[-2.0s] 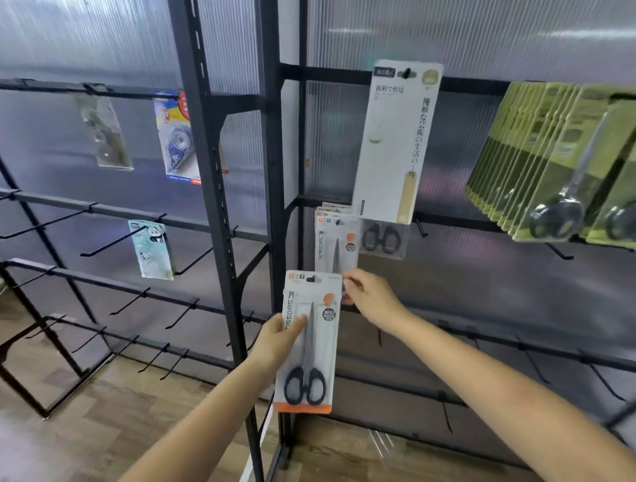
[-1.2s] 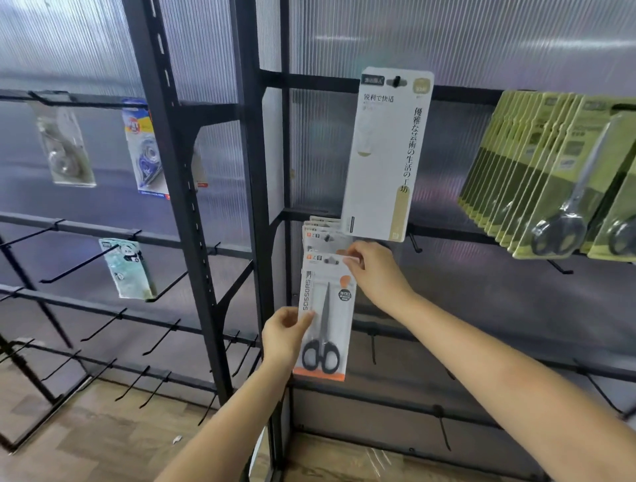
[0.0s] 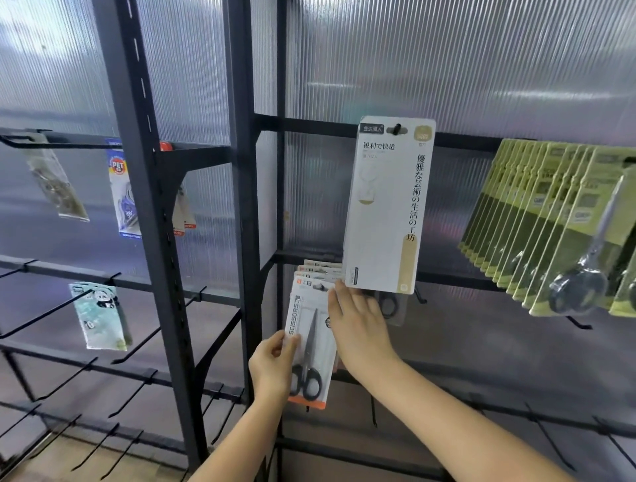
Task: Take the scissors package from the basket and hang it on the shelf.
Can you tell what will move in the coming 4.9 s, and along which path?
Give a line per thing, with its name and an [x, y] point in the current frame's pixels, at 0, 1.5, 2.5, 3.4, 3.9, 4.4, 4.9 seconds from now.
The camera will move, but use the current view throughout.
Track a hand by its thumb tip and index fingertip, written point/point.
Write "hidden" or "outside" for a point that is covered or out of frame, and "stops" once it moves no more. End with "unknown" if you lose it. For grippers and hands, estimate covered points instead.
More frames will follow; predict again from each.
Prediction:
white and orange scissors package: [310, 346] [302, 313] stops
left hand: [294, 334]/[295, 353] outside unknown
right hand: [350, 353]/[342, 309] outside unknown

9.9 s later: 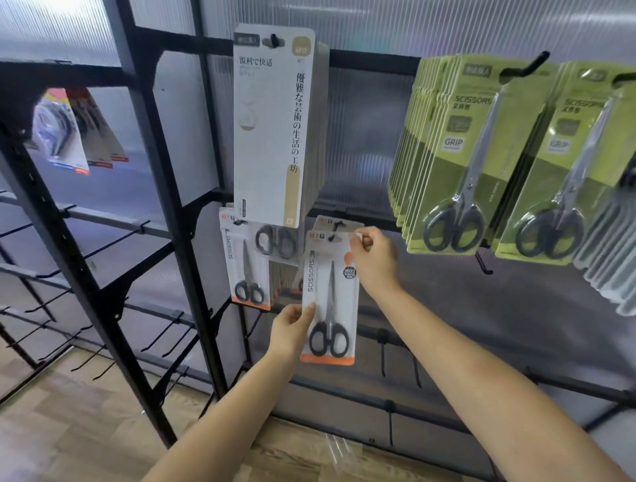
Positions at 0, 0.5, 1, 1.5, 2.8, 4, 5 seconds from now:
white and orange scissors package: [331, 297] [329, 273] [332, 251] stops
left hand: [312, 302]/[311, 315] [308, 280]/[306, 286] [348, 329]/[339, 325] outside outside outside unknown
right hand: [355, 234]/[351, 234] [358, 236]/[357, 230] [389, 325]/[394, 300] outside outside outside unknown

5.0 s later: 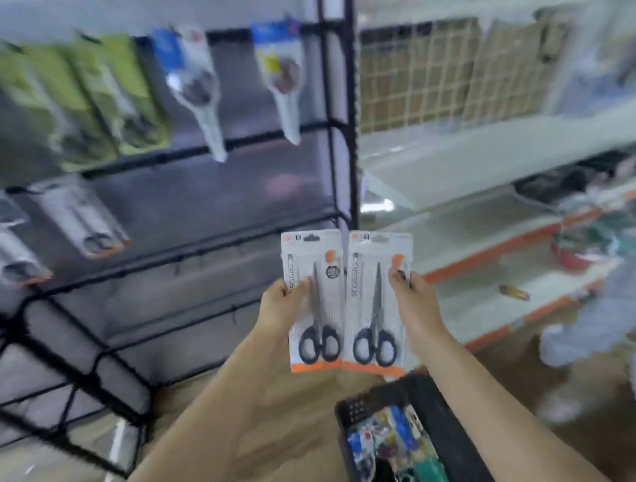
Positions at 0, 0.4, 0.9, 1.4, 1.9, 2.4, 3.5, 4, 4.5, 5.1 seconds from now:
white and orange scissors package: [378, 302] [208, 362] [69, 330] [46, 260] [36, 227] [44, 209] outside outside outside hidden
white and orange scissors package: [315, 300] [129, 365] outside outside outside outside [57, 269] [57, 247] [56, 232] [66, 223]
left hand: [310, 279]/[309, 291] [119, 337]/[114, 355] outside outside outside outside [52, 258]/[56, 266] [52, 262]/[47, 273] [50, 248]/[47, 257] [63, 240]/[64, 247]
right hand: [392, 266]/[391, 282] [228, 299]/[234, 322] [105, 276]/[111, 299] [63, 220]/[76, 241] [56, 201]/[64, 212] [66, 192]/[79, 207] [59, 222]/[66, 226] [51, 198]/[52, 200] [50, 184]/[52, 186] [64, 185]/[63, 186]

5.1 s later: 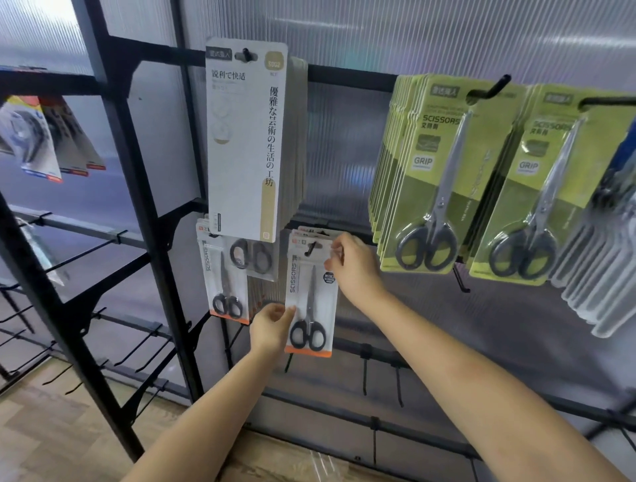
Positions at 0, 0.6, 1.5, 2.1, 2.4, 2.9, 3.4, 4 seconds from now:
left hand: [292, 305]/[288, 311] [288, 310]/[283, 314] outside unknown
right hand: [336, 250]/[332, 249] [336, 289]/[336, 262] unknown

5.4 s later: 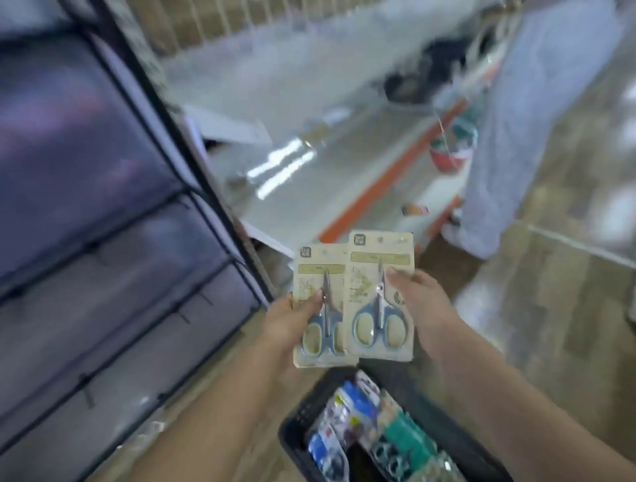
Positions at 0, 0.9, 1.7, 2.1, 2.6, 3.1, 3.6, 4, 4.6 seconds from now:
beige package of blue scissors: [380, 295] hidden hidden hidden hidden outside hidden hidden hidden
beige package of blue scissors: [323, 305] outside outside outside outside outside outside outside outside
left hand: [326, 294]/[322, 302] outside outside outside outside outside outside outside outside
right hand: [383, 271]/[379, 272] outside outside outside outside outside outside outside outside

